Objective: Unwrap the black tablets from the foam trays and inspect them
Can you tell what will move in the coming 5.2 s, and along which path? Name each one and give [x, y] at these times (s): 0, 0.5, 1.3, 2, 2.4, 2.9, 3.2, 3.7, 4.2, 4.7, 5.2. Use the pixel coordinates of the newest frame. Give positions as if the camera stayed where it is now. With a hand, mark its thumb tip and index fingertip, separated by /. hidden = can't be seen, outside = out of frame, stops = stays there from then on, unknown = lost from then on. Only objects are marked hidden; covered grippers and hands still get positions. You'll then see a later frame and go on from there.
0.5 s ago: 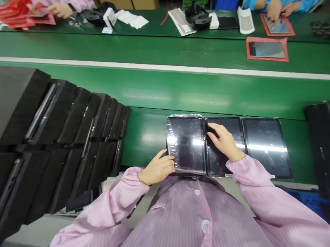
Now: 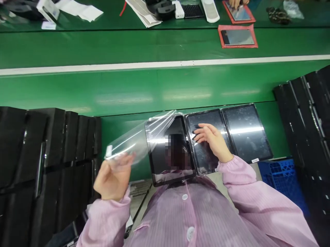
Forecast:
left hand: [111, 162]/[114, 170] [162, 185]/[168, 182] [209, 173]/[201, 163] [173, 144]/[174, 144] [197, 164]/[196, 164] [203, 168]/[204, 165] [217, 133]/[213, 125] [244, 158]/[242, 153] [241, 148]/[236, 145] [225, 131]/[229, 122] [222, 132]/[229, 124]
right hand: [202, 126]/[198, 125] [176, 190]/[180, 198] [236, 120]/[233, 113] [247, 131]/[241, 127] [232, 129]/[226, 125] [235, 169]/[230, 171] [250, 148]/[240, 143] [247, 107]/[244, 101] [309, 161]/[298, 170] [269, 143]/[259, 145] [286, 103]/[265, 112]

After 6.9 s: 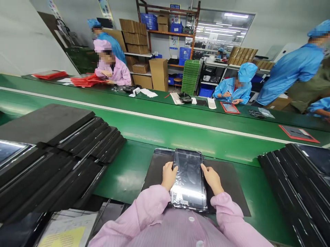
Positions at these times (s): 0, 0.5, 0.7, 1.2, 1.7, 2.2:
black tablet in clear film: [188, 181] [187, 176] [197, 167] [195, 175] [197, 178] [188, 183]
black tablet in clear film: [188, 179] [187, 178] [198, 171] [196, 178] [198, 181] [191, 185]
black tablet in clear film: [188, 177] [187, 182] [199, 176] [197, 182] [199, 184] [194, 187]
left hand: [177, 166]/[176, 165] [174, 166]/[171, 165] [180, 178]/[174, 168] [183, 187]/[177, 170] [183, 188]/[177, 171] [179, 193]/[177, 171]
right hand: [201, 164]/[202, 171] [199, 179]/[199, 172] [200, 179]/[202, 172] [209, 184]/[208, 169] [210, 185]/[208, 169] [210, 188]/[207, 169]

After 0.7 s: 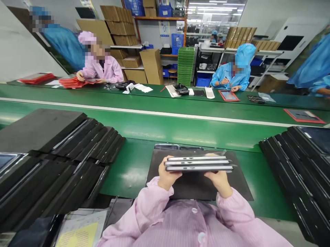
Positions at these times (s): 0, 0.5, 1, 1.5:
black tablet in clear film: [197, 159] [196, 168] [198, 170] [190, 176]
black tablet in clear film: [199, 163] [197, 171] [199, 173] [193, 177]
black tablet in clear film: [200, 168] [197, 172] [200, 173] [197, 175]
left hand: [181, 172]/[174, 162] [184, 182]/[177, 165] [184, 183]/[178, 166] [181, 188]/[177, 166]
right hand: [201, 172]/[203, 164] [210, 176]/[208, 161] [212, 177]/[208, 161] [211, 180]/[208, 161]

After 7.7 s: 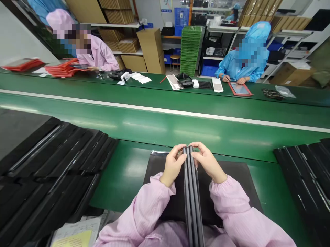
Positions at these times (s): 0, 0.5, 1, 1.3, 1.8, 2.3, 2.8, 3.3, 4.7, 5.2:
black tablet in clear film: [196, 196] [196, 191] [197, 192] [197, 192] [196, 192] [197, 194] [198, 196] [200, 193] [211, 202] [208, 181]
black tablet in clear film: [192, 196] [192, 191] [192, 193] [192, 192] [192, 193] [192, 194] [193, 196] [196, 193] [205, 201] [202, 180]
black tablet in clear film: [188, 196] [188, 191] [188, 193] [189, 193] [188, 193] [188, 194] [189, 197] [191, 193] [199, 201] [197, 180]
left hand: [186, 154]/[186, 147] [186, 154]/[185, 147] [189, 161]/[186, 146] [190, 166]/[187, 146] [189, 166]/[186, 146] [190, 166]/[186, 145] [191, 165]/[187, 145] [190, 163]/[188, 143] [195, 147]/[203, 156] [191, 137]/[200, 144]
right hand: [190, 153]/[189, 147] [191, 153]/[189, 146] [192, 159]/[189, 145] [192, 163]/[189, 145] [189, 154]/[189, 146] [188, 154]/[188, 146] [190, 160]/[189, 145] [190, 162]/[190, 141] [205, 156]/[200, 144] [203, 142]/[199, 136]

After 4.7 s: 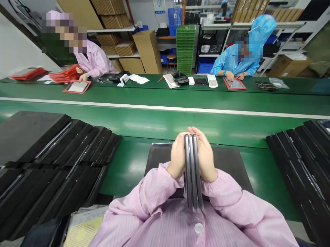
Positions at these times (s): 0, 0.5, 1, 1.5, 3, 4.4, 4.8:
black tablet in clear film: [197, 172] [197, 158] [194, 177] [203, 233] [211, 239] [195, 187] [193, 187]
black tablet in clear film: [193, 172] [192, 158] [189, 174] [193, 214] [203, 216] [194, 187] [190, 188]
black tablet in clear film: [188, 172] [188, 158] [185, 173] [185, 206] [196, 218] [192, 191] [188, 190]
left hand: [184, 130]/[191, 137] [182, 124]/[190, 129] unknown
right hand: [193, 137]/[190, 129] [192, 128]/[190, 123] [199, 150]/[198, 132] [201, 152]/[191, 131] [227, 203]/[198, 193] outside [207, 183]/[205, 166]

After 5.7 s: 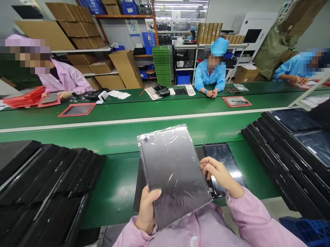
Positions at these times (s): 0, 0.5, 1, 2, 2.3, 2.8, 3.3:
black tablet in clear film: [175, 176] [183, 172] [182, 174] [188, 164] [188, 174] stops
black tablet in clear film: [174, 178] [185, 174] [186, 173] [135, 179] [149, 177] [182, 167] [167, 166]
left hand: [162, 190]/[161, 184] [174, 195]/[176, 184] [172, 201]/[174, 191] [126, 197]/[123, 194] [133, 204]/[134, 195] [163, 195]/[163, 185] [159, 186]/[161, 180]
right hand: [202, 162]/[199, 167] outside [186, 210]/[185, 229] [183, 169]/[182, 154] [177, 158]/[176, 167] [149, 222]/[151, 239] [190, 165]/[192, 166]

